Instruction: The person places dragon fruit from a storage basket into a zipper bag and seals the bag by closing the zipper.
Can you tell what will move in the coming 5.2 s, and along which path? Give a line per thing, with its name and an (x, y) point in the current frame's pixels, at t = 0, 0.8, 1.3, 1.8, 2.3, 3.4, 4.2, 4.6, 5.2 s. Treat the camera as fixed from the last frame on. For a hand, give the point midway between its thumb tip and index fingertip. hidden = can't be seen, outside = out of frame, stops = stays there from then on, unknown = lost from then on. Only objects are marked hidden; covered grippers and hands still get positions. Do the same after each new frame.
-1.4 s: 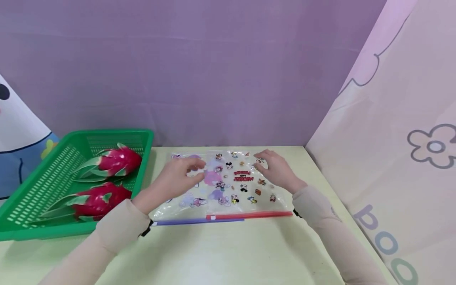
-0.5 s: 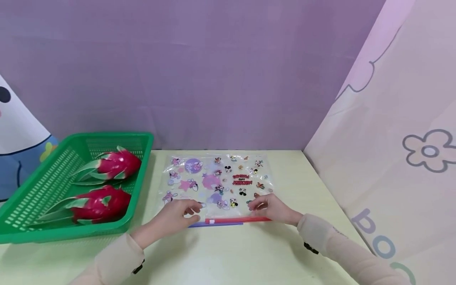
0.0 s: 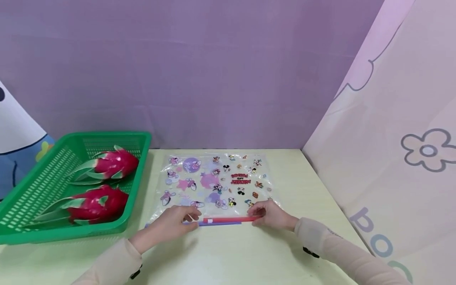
clear zipper bag with red seal: (241, 186) (241, 184) (240, 184) (234, 183) (233, 180) (226, 182) (229, 171) (227, 170) (217, 168)
left hand: (198, 220) (200, 225) (200, 218) (207, 213) (216, 197) (208, 189) (188, 192) (185, 193) (193, 188)
right hand: (249, 220) (247, 217) (244, 214) (235, 207) (222, 199) (225, 179) (248, 162) (249, 159) (230, 155)

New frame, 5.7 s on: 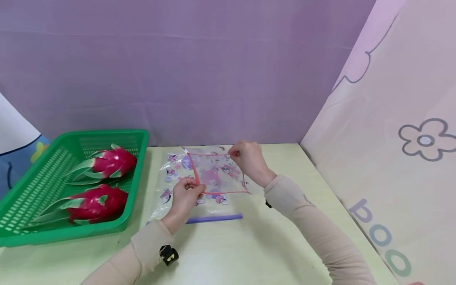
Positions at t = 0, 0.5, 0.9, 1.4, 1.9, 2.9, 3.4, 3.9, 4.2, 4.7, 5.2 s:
clear zipper bag with red seal: (219, 169) (227, 158) (225, 160) (221, 168) (228, 171) stops
dragon fruit: (93, 204) (93, 204) (93, 204) (93, 204) (93, 204) (93, 204) (93, 204) (93, 204) (97, 205) (100, 202) (102, 200)
left hand: (201, 185) (197, 190) (194, 193) (198, 189) (204, 191) (170, 213) (133, 210) (99, 200) (97, 201) (100, 201) (101, 198)
right hand: (229, 155) (245, 142) (245, 144) (234, 154) (233, 158) stops

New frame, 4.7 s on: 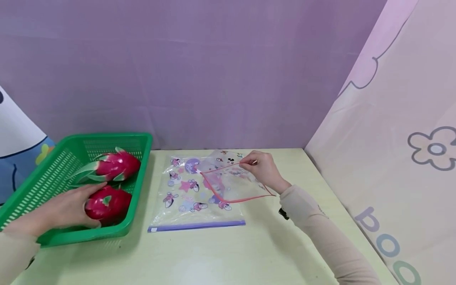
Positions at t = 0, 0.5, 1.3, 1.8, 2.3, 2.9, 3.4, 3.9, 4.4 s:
dragon fruit: (103, 206) (104, 204) (105, 204) (107, 200) (103, 196) (101, 183) (108, 176) (126, 171) (149, 175)
left hand: (102, 204) (104, 202) (105, 201) (107, 199) (102, 195) (98, 184) (105, 176) (123, 172) (145, 175)

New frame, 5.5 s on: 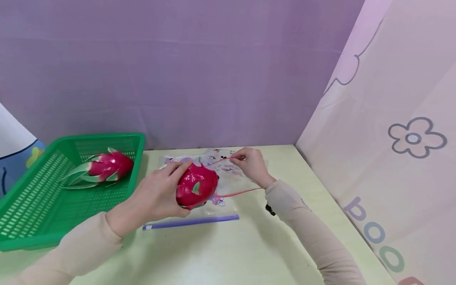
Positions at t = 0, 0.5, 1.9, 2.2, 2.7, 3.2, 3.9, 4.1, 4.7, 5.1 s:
clear zipper bag with red seal: (231, 174) (234, 174) (231, 174) (231, 172) (229, 170) (224, 168) (228, 167) (227, 170) (222, 172) (217, 170)
dragon fruit: (193, 187) (204, 188) (211, 188) (212, 186) (211, 181) (212, 176) (217, 184) (218, 186) (219, 186) (216, 179)
left hand: (189, 188) (200, 189) (208, 189) (209, 187) (207, 183) (209, 178) (217, 185) (215, 188) (217, 191) (212, 179)
right hand: (229, 160) (225, 162) (218, 161) (217, 162) (215, 163) (217, 156) (219, 158) (217, 157) (213, 153) (213, 149)

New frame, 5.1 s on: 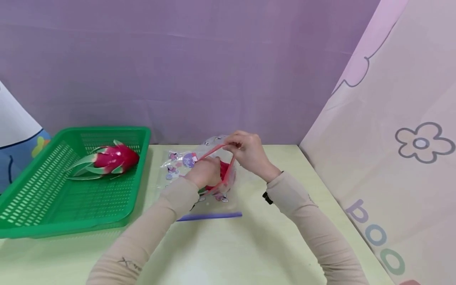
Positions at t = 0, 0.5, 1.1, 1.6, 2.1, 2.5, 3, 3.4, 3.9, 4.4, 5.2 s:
clear zipper bag with red seal: (224, 167) (223, 169) (227, 170) (226, 168) (225, 167) (223, 167) (224, 166) (227, 166) (227, 160) (228, 159) (227, 156)
dragon fruit: (221, 176) (221, 177) (223, 176) (222, 175) (221, 176) (219, 176) (219, 176) (223, 175) (230, 167) (231, 166) (232, 165)
left hand: (217, 176) (216, 179) (220, 171) (226, 174) (219, 170) (204, 159) (207, 170) (202, 162) (199, 149) (202, 145) (200, 144)
right hand: (221, 146) (222, 147) (226, 146) (226, 142) (228, 138) (228, 138) (229, 137) (233, 137) (239, 136) (249, 166) (246, 168)

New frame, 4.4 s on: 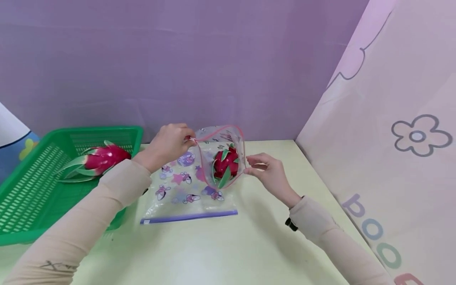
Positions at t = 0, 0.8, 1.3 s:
clear zipper bag with red seal: (222, 158) (221, 154) (224, 140)
dragon fruit: (225, 165) (226, 163) (230, 151)
left hand: (195, 144) (192, 143) (190, 125)
right hand: (244, 164) (240, 166) (259, 138)

